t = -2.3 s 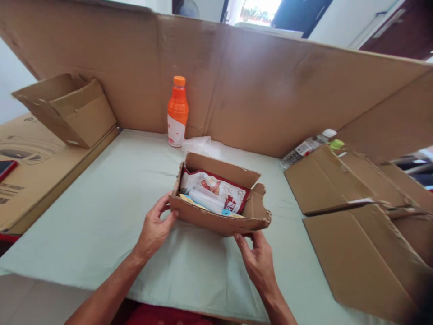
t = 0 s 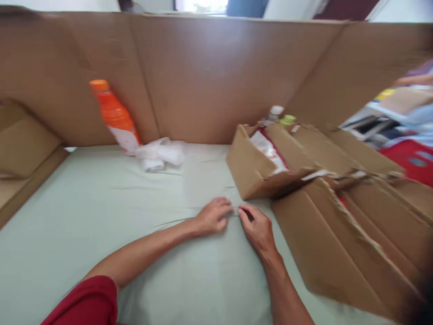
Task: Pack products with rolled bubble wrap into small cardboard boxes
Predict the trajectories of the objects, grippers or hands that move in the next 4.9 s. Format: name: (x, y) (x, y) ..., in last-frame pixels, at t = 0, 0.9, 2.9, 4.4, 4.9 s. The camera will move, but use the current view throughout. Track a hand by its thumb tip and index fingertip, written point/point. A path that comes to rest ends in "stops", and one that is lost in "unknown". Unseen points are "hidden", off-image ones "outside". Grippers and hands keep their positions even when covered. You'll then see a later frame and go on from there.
small cardboard box with red snack packets: (24, 140) outside (110, 197) (109, 196) (104, 195)
bubble wrap piece: hidden hidden (163, 153) (188, 170) (189, 213)
left hand: (225, 221)/(234, 211) outside (96, 230)/(93, 216) (94, 225)/(90, 214) (86, 230)/(83, 215)
right hand: (239, 209)/(236, 207) (206, 217)/(206, 205) (168, 156)/(160, 151) (189, 174)/(191, 175) (183, 212)/(179, 202)

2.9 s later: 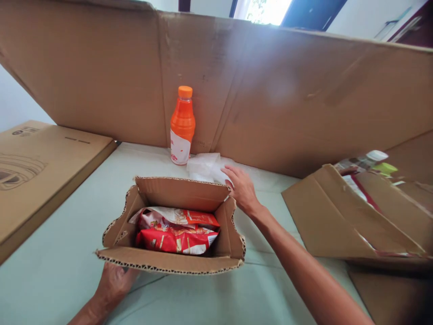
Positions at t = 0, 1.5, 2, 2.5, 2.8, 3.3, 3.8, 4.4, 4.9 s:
small cardboard box with red snack packets: (175, 227) (172, 223) (173, 227) (181, 249) (184, 197) (183, 203) stops
bubble wrap piece: (213, 172) (256, 209) (248, 263) (248, 263) (248, 263) (242, 248) (239, 282) (230, 272) (229, 283)
left hand: (139, 254)/(136, 232) (140, 248)/(134, 229) (137, 259)/(131, 233) (126, 294)/(119, 287) (150, 223)/(146, 209) (152, 313)/(157, 285) outside outside/(226, 288) (218, 319)/(225, 290)
right hand: (228, 181)/(218, 172) (284, 228)/(275, 224) (267, 278)/(253, 254) unknown

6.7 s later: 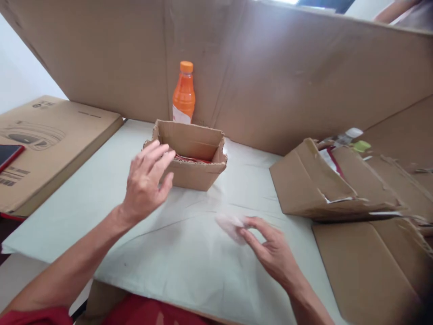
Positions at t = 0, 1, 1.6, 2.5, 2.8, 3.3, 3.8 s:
small cardboard box with red snack packets: (189, 156) (189, 156) (203, 162) (329, 282) (347, 286) (359, 278) (353, 276)
bubble wrap piece: (231, 226) (201, 156) (201, 156) (201, 156) (201, 156) (201, 156) (330, 260)
left hand: (170, 177)/(179, 160) (148, 173)/(136, 146) (174, 180)/(170, 164) (268, 257)/(261, 224) (302, 289)/(287, 242) (314, 295)/(300, 247) outside/(311, 319)
right hand: (241, 228)/(238, 226) (215, 142)/(209, 141) (225, 190)/(227, 179) outside outside outside (421, 307)/(413, 303)

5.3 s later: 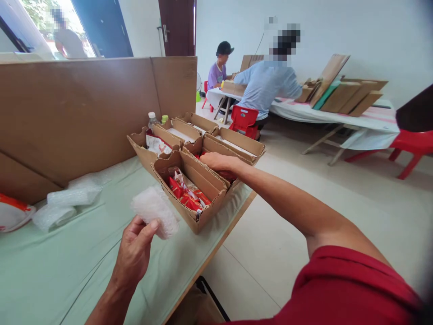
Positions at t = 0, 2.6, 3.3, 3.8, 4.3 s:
bubble wrap piece: (156, 209) (147, 193) (86, 193) (116, 196) (143, 202)
bubble wrap piece: (235, 146) (202, 116) hidden hidden hidden
left hand: (157, 219)/(155, 220) (149, 205)/(138, 184) (92, 194)/(77, 177) (117, 197)/(114, 185) (144, 205)/(132, 181)

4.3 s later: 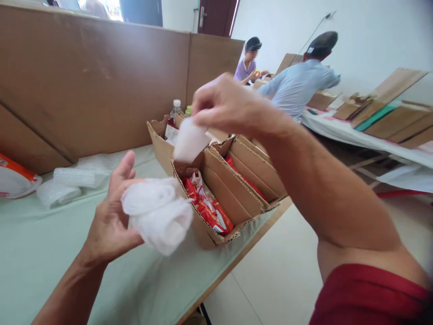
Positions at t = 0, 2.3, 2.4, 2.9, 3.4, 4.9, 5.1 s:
small cardboard box with red snack packets: (215, 200) (215, 200) (215, 200) (215, 200) (215, 200) (215, 200) (205, 190)
bubble wrap piece: (157, 213) outside outside outside (23, 194) hidden hidden
bubble wrap roll: hidden hidden (167, 111) (65, 130) (70, 165) hidden hidden
left hand: (158, 217)/(148, 182) outside outside outside (60, 177)/(52, 163) (71, 292)/(76, 264) outside/(101, 288)

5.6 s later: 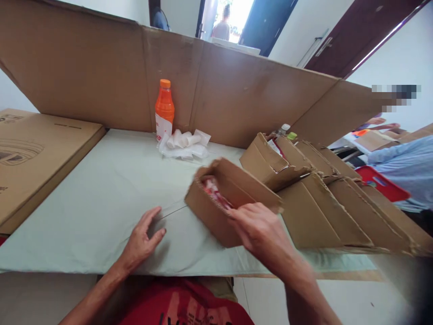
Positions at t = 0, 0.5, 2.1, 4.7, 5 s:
small cardboard box with red snack packets: (229, 200) (167, 196) (136, 179) (145, 171) (145, 171)
bubble wrap sheet: hidden (166, 146) (167, 137) (194, 192) (200, 191)
left hand: (163, 229)/(162, 211) (138, 223)/(131, 204) (128, 199)/(123, 205) unknown
right hand: (233, 218)/(226, 218) (218, 215)/(215, 205) (169, 135)/(164, 137) (204, 214)/(197, 213) (202, 210)/(199, 208)

